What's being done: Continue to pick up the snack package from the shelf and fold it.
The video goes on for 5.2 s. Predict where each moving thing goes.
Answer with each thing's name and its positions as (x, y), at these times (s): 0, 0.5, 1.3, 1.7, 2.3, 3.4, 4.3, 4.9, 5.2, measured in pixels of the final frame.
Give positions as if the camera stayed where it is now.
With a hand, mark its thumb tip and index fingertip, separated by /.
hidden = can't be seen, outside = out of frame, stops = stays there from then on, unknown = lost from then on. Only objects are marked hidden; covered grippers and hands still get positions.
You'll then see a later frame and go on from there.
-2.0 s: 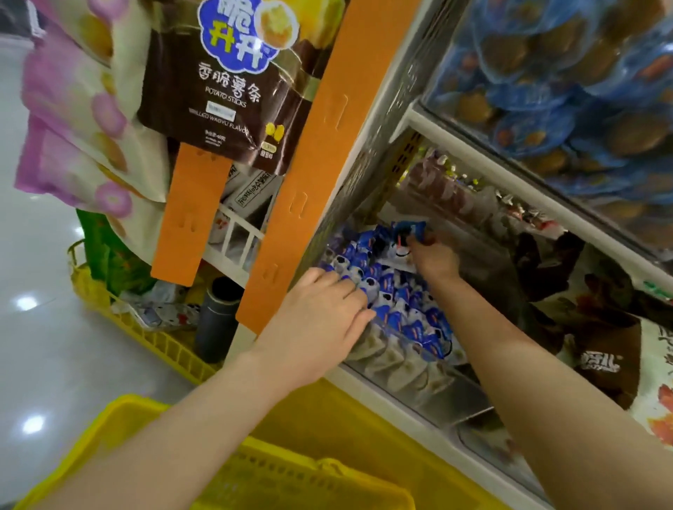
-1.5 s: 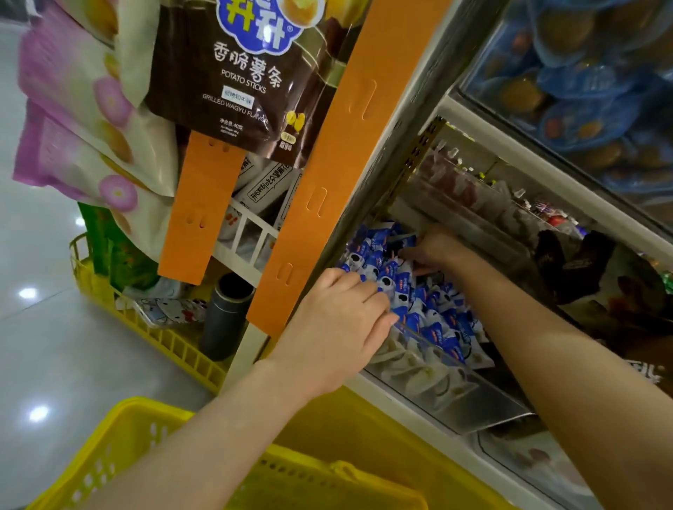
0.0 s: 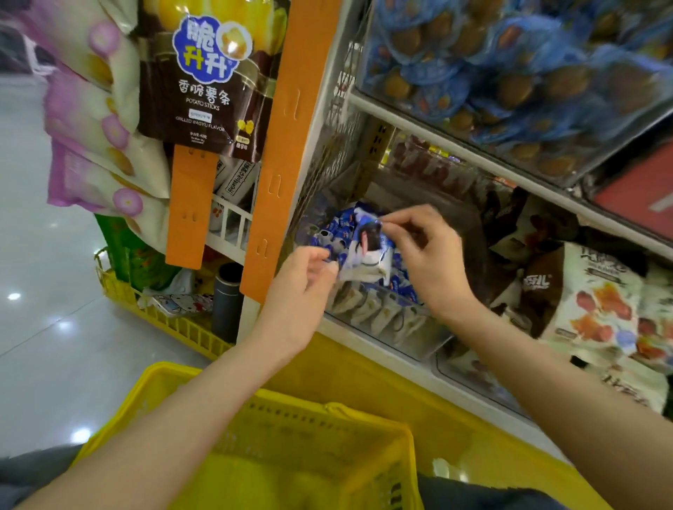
blue and white cookie packet: (368, 248) (316, 359) (316, 377) (312, 394) (320, 356) (332, 392) (319, 342) (324, 360) (321, 356)
left hand: (334, 258)/(338, 248) (310, 349)/(316, 342) (321, 337)/(320, 348) (320, 347)/(320, 365) (295, 325)/(301, 332) (323, 350)/(328, 365) (310, 339)/(325, 337) (315, 361)/(324, 338) (308, 345)/(315, 339)
right hand: (385, 223)/(381, 220) (331, 341)/(320, 340) (324, 351)/(327, 332) (319, 359)/(322, 364) (330, 385)/(334, 360) (327, 364)/(329, 360) (346, 345)/(342, 344) (325, 356)/(327, 343) (317, 354)/(322, 344)

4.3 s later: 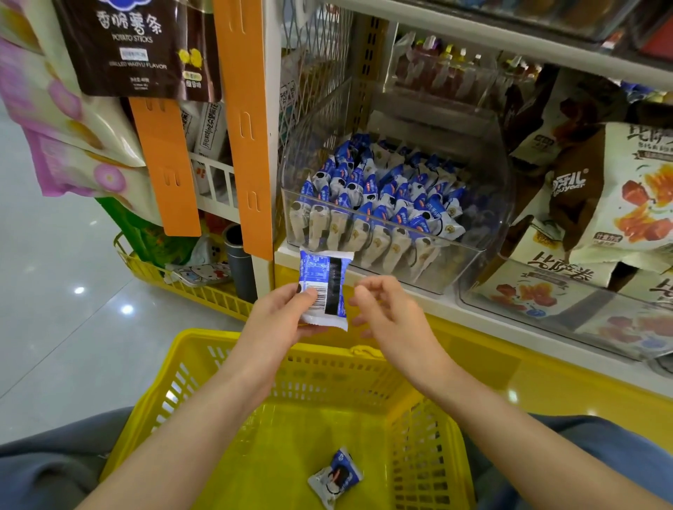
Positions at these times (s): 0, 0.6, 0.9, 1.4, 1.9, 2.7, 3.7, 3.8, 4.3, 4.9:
blue and white cookie packet: (324, 288) (332, 306) (329, 303) (306, 273) (332, 259) (390, 156) hidden hidden hidden hidden
blue and white cookie packet: hidden hidden hidden hidden hidden hidden hidden hidden (394, 121) (325, 313)
left hand: (315, 286)/(330, 282) (324, 308)/(329, 284) (314, 293)/(321, 286) (287, 260)/(313, 263) (321, 274)/(331, 264) (336, 199)/(335, 211) (334, 198)/(337, 208) (334, 199)/(336, 210) (334, 199)/(349, 193) (325, 292)/(332, 286)
right hand: (352, 288)/(348, 287) (332, 301)/(333, 288) (325, 301)/(329, 290) (319, 281)/(328, 249) (333, 280)/(332, 257) (388, 148)/(399, 142) (387, 167)/(402, 177) (387, 170)/(401, 180) (405, 97)/(409, 103) (341, 286)/(342, 291)

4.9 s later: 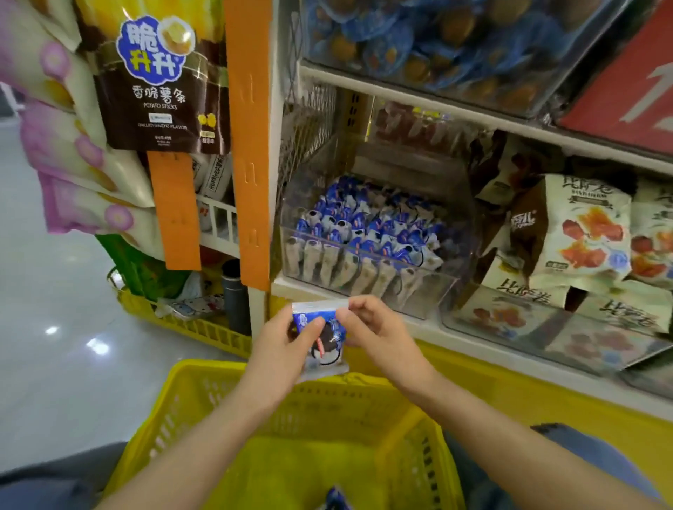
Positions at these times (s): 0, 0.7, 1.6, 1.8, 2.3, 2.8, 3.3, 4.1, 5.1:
blue and white cookie packet: (321, 339) (334, 370) (329, 367) (329, 372) (335, 328) (315, 327) (331, 334) (323, 335) (318, 356)
left hand: (320, 319)/(326, 313) (328, 326)/(335, 342) (325, 342)/(328, 352) (323, 334)/(324, 348) (304, 320)/(310, 334) (307, 323)/(307, 312) (328, 330)/(319, 314) (327, 341)/(328, 320) (303, 336)/(314, 350)
right hand: (334, 313)/(335, 318) (333, 334)/(334, 332) (323, 345)/(321, 335) (325, 338)/(325, 341) (353, 309)/(349, 311) (326, 342)/(321, 335) (337, 324)/(328, 313) (321, 328)/(320, 313) (311, 349)/(320, 332)

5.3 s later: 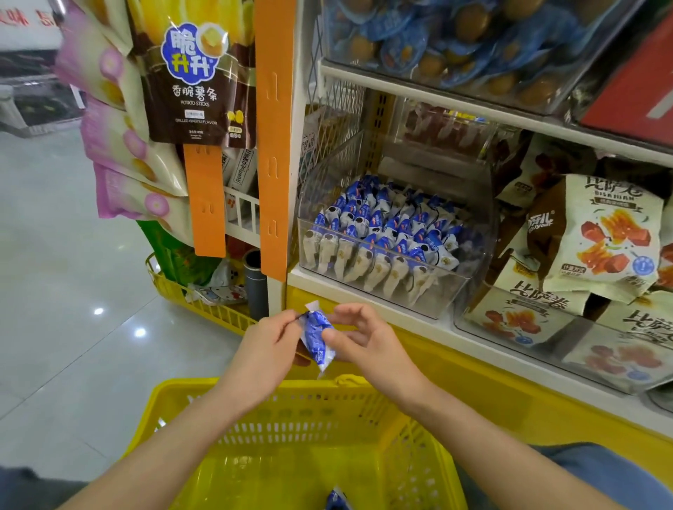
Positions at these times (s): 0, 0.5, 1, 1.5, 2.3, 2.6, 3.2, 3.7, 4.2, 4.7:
blue and white cookie packet: (317, 336) (339, 316) (410, 207) (398, 198) hidden hidden hidden hidden hidden hidden
blue and white cookie packet: hidden hidden hidden hidden hidden hidden (401, 180) (355, 300) (344, 353) (346, 358)
left hand: (297, 317)/(317, 327) (333, 311)/(343, 308) (359, 221)/(365, 201) (341, 226)/(340, 241) (342, 228)/(343, 240) (339, 227)/(344, 241) (344, 231)/(351, 215) (366, 308)/(356, 281) (344, 308)/(344, 328) (350, 308)/(354, 327)
right hand: (320, 331)/(329, 310) (341, 328)/(333, 318) (411, 212)/(413, 208) (397, 200)/(404, 207) (409, 197)/(417, 207) (410, 214)/(423, 217) (405, 162)/(411, 149) (367, 277)/(369, 285) (351, 321)/(352, 321) (350, 317)/(352, 321)

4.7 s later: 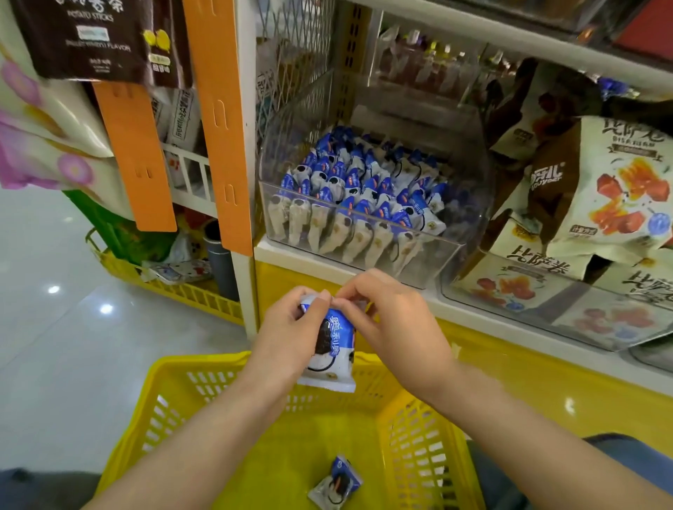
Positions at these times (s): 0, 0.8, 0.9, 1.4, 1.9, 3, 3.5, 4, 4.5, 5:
blue and white cookie packet: (328, 345) (331, 310) (333, 323) (345, 298) (311, 281) (331, 310) (323, 324) (321, 311) (314, 286) (333, 281)
left hand: (329, 287)/(335, 309) (320, 282)/(327, 295) (329, 288)/(336, 301) (318, 284)/(321, 281) (298, 271)/(312, 266) (319, 297)/(321, 282) (317, 293)/(307, 298) (306, 278)/(305, 300) (305, 282)/(313, 275) (331, 272)/(337, 261)
right hand: (330, 299)/(333, 303) (330, 298)/(333, 278) (337, 292)/(336, 296) (357, 275)/(358, 278) (332, 295)/(331, 280) (318, 315)/(329, 291) (315, 312)/(320, 303) (310, 310)/(311, 287) (329, 288)/(315, 255) (342, 289)/(335, 277)

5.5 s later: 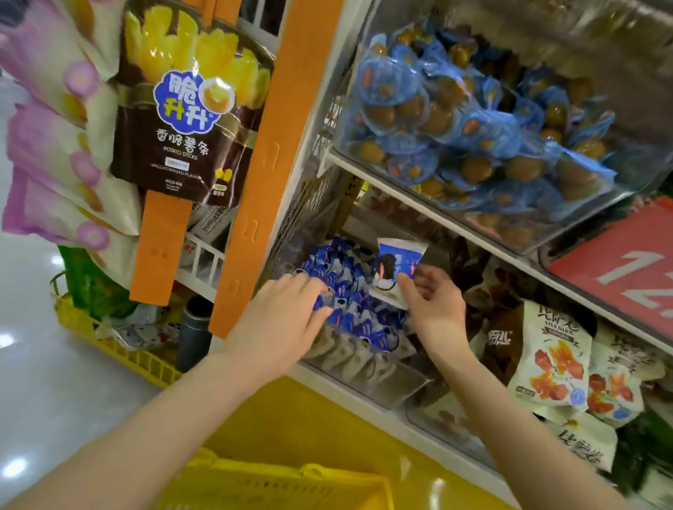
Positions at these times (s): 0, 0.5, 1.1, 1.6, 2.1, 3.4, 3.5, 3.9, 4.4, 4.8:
blue and white cookie packet: (395, 272) (378, 277) hidden hidden hidden hidden hidden hidden hidden hidden
blue and white cookie packet: hidden hidden hidden hidden (394, 275) (296, 442) (297, 443) (318, 400) (311, 433) (308, 452)
left hand: (335, 299)/(334, 279) (310, 307)/(307, 317) (310, 307)/(313, 318) (314, 314)/(315, 320) (313, 302)/(320, 296) (307, 386)/(304, 415) (308, 389)/(306, 416) (305, 398)/(297, 386) (302, 391)/(307, 395) (308, 397)/(297, 426)
right hand: (399, 271)/(407, 263) (373, 282)/(384, 277) (376, 266)/(373, 279) (387, 292)/(396, 298) (397, 254)/(395, 252) (308, 414)/(312, 420) (311, 413)/(314, 416) (333, 405)/(329, 402) (304, 422)/(307, 407) (311, 409)/(309, 413)

